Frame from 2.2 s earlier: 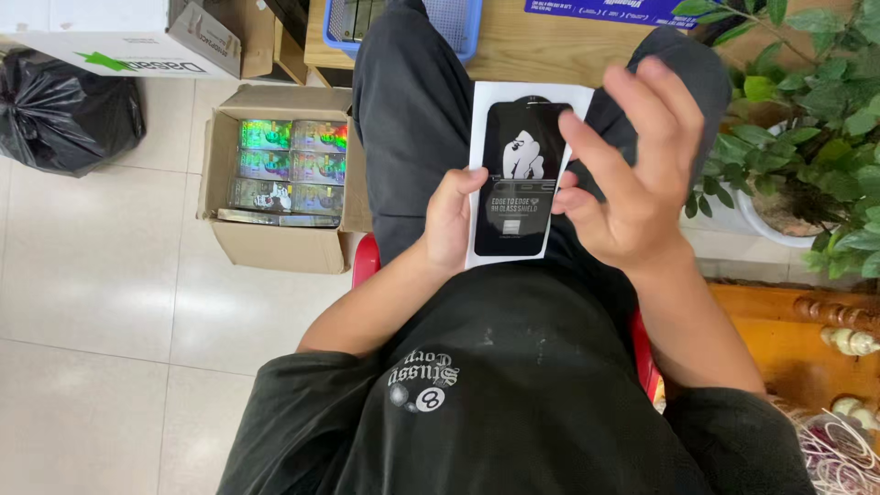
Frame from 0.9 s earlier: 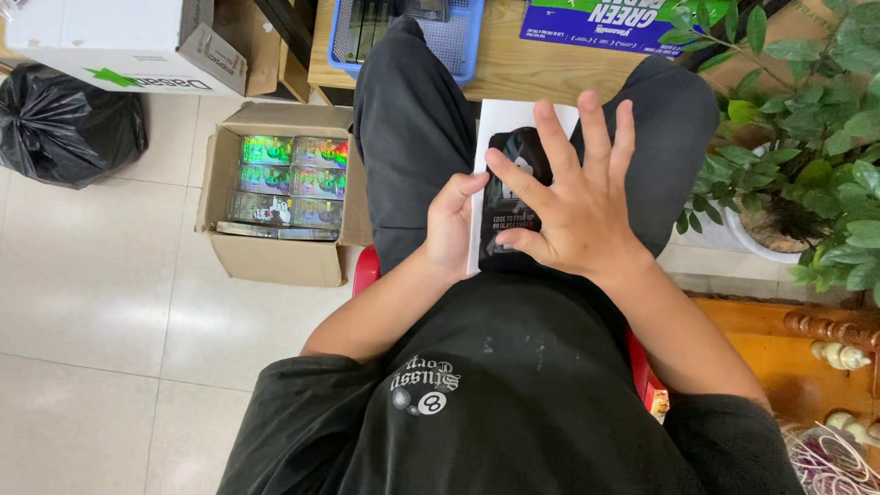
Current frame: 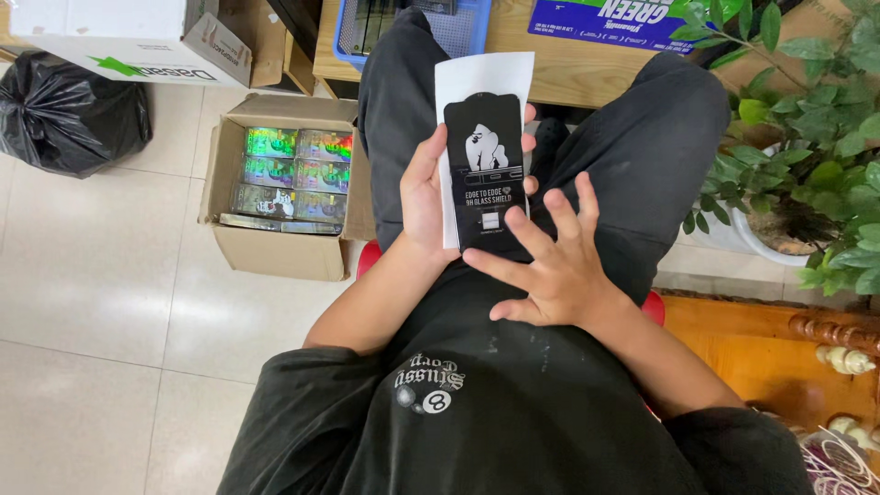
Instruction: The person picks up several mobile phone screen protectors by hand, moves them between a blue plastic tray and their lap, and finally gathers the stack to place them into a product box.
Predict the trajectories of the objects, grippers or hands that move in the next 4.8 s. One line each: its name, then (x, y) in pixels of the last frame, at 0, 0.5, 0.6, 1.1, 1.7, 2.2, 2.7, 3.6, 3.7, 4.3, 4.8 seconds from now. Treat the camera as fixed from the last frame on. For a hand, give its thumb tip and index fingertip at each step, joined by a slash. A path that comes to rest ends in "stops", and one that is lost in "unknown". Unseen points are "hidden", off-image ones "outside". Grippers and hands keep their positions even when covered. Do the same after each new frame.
black glass screen protector: (487, 176) (498, 188) (504, 198) (488, 179) (468, 138) (479, 138) (493, 152) (543, 188) (544, 184) (624, 170) (605, 187)
white paper sleeve: (484, 151) (497, 163) (503, 170) (484, 153) (460, 114) (469, 121) (482, 134) (530, 180) (529, 179) (489, 167) (484, 167)
left hand: (444, 127)/(513, 103) (460, 136)/(530, 112) (472, 137)/(539, 130) (462, 134)/(505, 135) (433, 97)/(481, 79) (439, 96)/(497, 71) (454, 110)/(506, 89) (542, 245)/(516, 111) (541, 243)/(519, 113) (491, 180)/(493, 124) (469, 177)/(496, 126)
right hand: (494, 326)/(465, 265) (535, 281)/(527, 199) (536, 267)/(537, 172) (529, 231)/(523, 135) (528, 260)/(514, 181) (499, 273)/(476, 210) (510, 297)/(484, 231) (617, 194)/(551, 135) (609, 185)/(556, 130) (686, 132)/(611, 87) (679, 158)/(619, 102)

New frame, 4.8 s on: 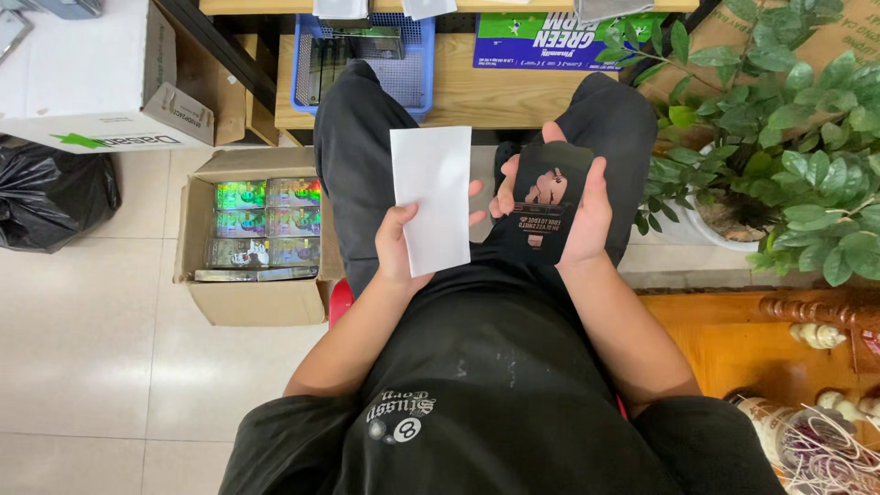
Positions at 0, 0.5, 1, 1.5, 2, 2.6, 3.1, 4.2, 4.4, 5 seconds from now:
black glass screen protector: (545, 203) (532, 190) (563, 149) (563, 145) (557, 146) (544, 148) (442, 184) outside outside outside
white paper sleeve: (432, 198) (441, 202) (460, 194) (444, 194) (457, 205) (460, 197) (440, 190) outside outside outside
left hand: (417, 209)/(439, 159) (434, 216)/(445, 160) (453, 203)/(465, 192) (454, 210)/(453, 200) (466, 206)/(457, 213) (456, 207)/(462, 206) (461, 180)/(456, 175) outside outside outside
right hand: (603, 170)/(544, 126) (581, 156)/(535, 117) (606, 133)/(628, 70) (648, 113)/(654, 72) (638, 128)/(645, 80) (610, 115)/(627, 81) (448, 196)/(466, 132) (491, 18)/(494, 16) outside/(482, 11) outside/(472, 5)

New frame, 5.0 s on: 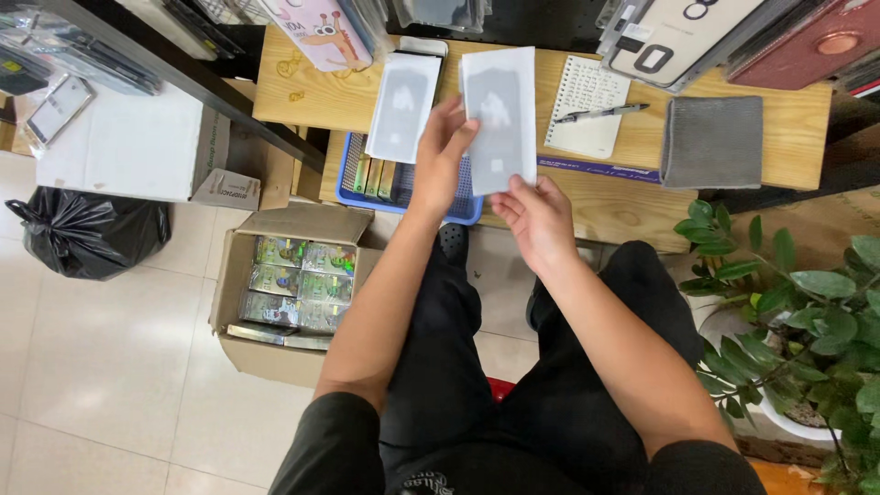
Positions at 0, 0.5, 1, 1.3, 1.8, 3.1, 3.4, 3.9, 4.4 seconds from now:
black glass screen protector: (499, 121) (509, 156) (501, 175) (550, 234) (613, 192) (568, 223) (554, 213) (532, 196) (492, 160)
white paper sleeve: (499, 121) (510, 162) (503, 191) (551, 250) (569, 271) (565, 241) (553, 227) (532, 205) (491, 174)
left hand: (473, 121)/(450, 101) (510, 152)/(507, 146) (501, 171)/(503, 169) (563, 242)/(570, 230) (574, 251)/(580, 246) (531, 213)/(570, 221) (536, 214)/(545, 199) (503, 205)/(528, 199) (465, 173)/(485, 168)
right hand: (515, 171)/(521, 179) (504, 210)/(511, 201) (553, 192)/(548, 182) (614, 210)/(563, 152) (684, 170)/(645, 111) (632, 177)/(598, 145) (623, 173)/(576, 137) (574, 216)/(587, 139) (498, 266)/(478, 205)

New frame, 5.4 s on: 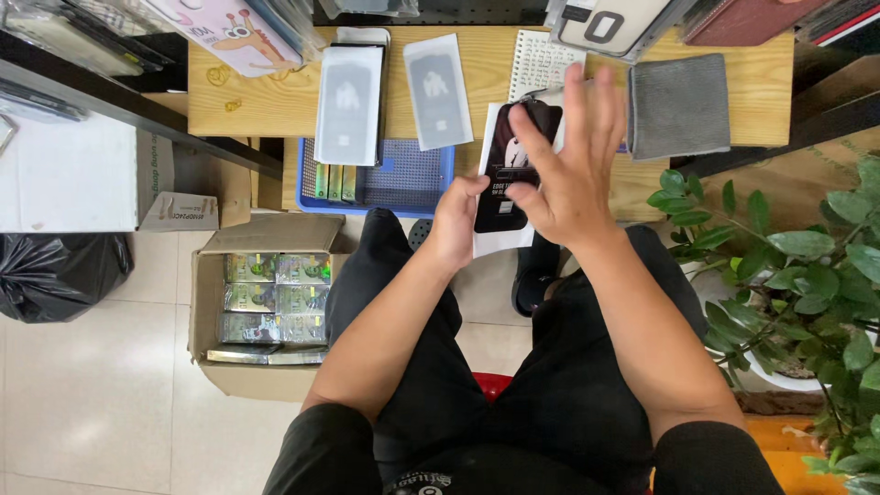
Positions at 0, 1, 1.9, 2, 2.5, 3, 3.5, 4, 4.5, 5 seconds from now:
black glass screen protector: (514, 168) (449, 137) (513, 171) (514, 174) (500, 164) (473, 155) (445, 138) (526, 159) (546, 162) (544, 159)
white paper sleeve: (514, 179) (455, 150) (510, 186) (511, 187) (500, 179) (476, 166) (447, 150) (521, 162) (507, 148) (518, 142)
left hand: (485, 180)/(512, 160) (416, 130)/(467, 110) (489, 167)/(515, 135) (489, 169)/(514, 142) (470, 159)/(515, 147) (438, 131)/(484, 133) (414, 135)/(458, 110) (533, 189)/(534, 129) (504, 171)/(511, 123) (510, 176)/(513, 127)
right hand: (507, 205)/(503, 122) (497, 239)/(474, 173) (497, 219)/(484, 142) (505, 204)/(496, 124) (525, 187)/(535, 104) (459, 261)/(437, 199) (497, 241)/(476, 177) (533, 169)/(563, 108) (579, 133)/(532, 121) (585, 129)/(534, 126)

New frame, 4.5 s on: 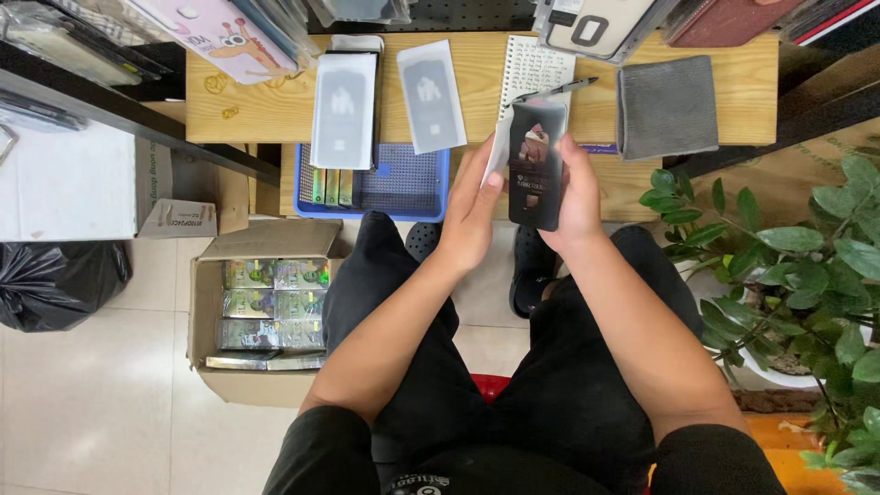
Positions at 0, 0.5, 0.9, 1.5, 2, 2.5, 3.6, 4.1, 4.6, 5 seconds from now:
black glass screen protector: (536, 162) (534, 159) (542, 161) (559, 162) stops
white paper sleeve: (496, 148) (507, 143) (494, 146) (451, 148) (470, 163) (473, 165) stops
left hand: (494, 171)/(501, 124) (501, 176)/(502, 128) (480, 178)/(490, 129) (420, 150)/(410, 112) (437, 149)/(445, 129) (441, 150)/(451, 132) (444, 152)/(455, 135) stops
right hand: (567, 134)/(522, 123) (573, 130)/(524, 128) (590, 139)/(539, 128) (618, 141)/(531, 143) (606, 137)/(544, 136) (603, 131)/(545, 133) (606, 137)/(549, 137) (605, 138)/(547, 147) stops

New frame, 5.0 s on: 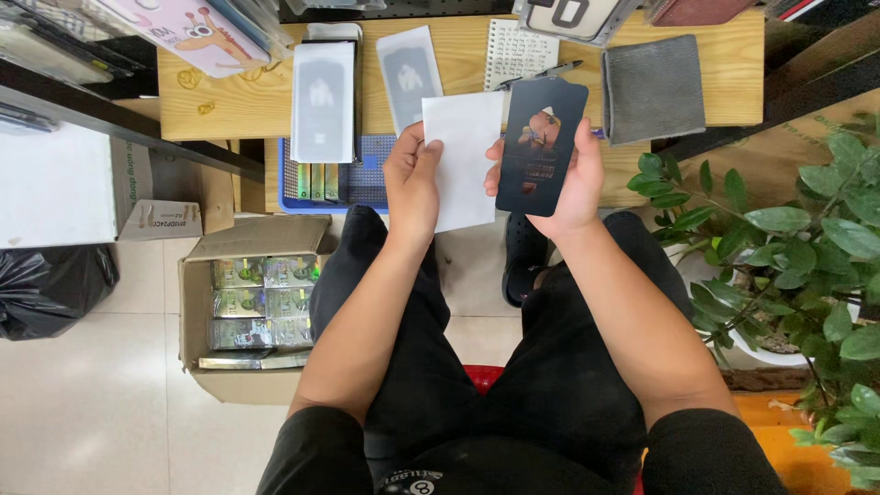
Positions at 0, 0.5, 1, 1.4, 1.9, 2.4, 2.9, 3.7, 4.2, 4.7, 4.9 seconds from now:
black glass screen protector: (540, 146) (540, 145) (541, 146) (541, 144) (538, 140) (536, 139) (504, 138) (467, 151) (450, 123) (472, 146) (481, 147)
white paper sleeve: (461, 161) (462, 161) (461, 162) (461, 162) (461, 162) (462, 162) (476, 168) (451, 151) (427, 127) (444, 123) (454, 128)
left hand: (428, 144)/(439, 127) (428, 145)/(440, 128) (428, 145)/(440, 127) (428, 146)/(440, 129) (429, 145)/(440, 128) (431, 146)/(443, 129) (458, 154)/(462, 136) (424, 127)/(431, 127) (399, 119)/(404, 120) (422, 121)/(428, 121) (438, 127)/(443, 125)
right hand: (589, 123)/(531, 134) (588, 124)/(531, 137) (589, 125)/(530, 135) (588, 124)/(528, 125) (584, 117)/(528, 119) (580, 112)/(522, 122) (474, 158)/(520, 103) (525, 146)/(513, 150) (516, 148)/(508, 164) (514, 133)/(473, 163) (514, 137)/(466, 159)

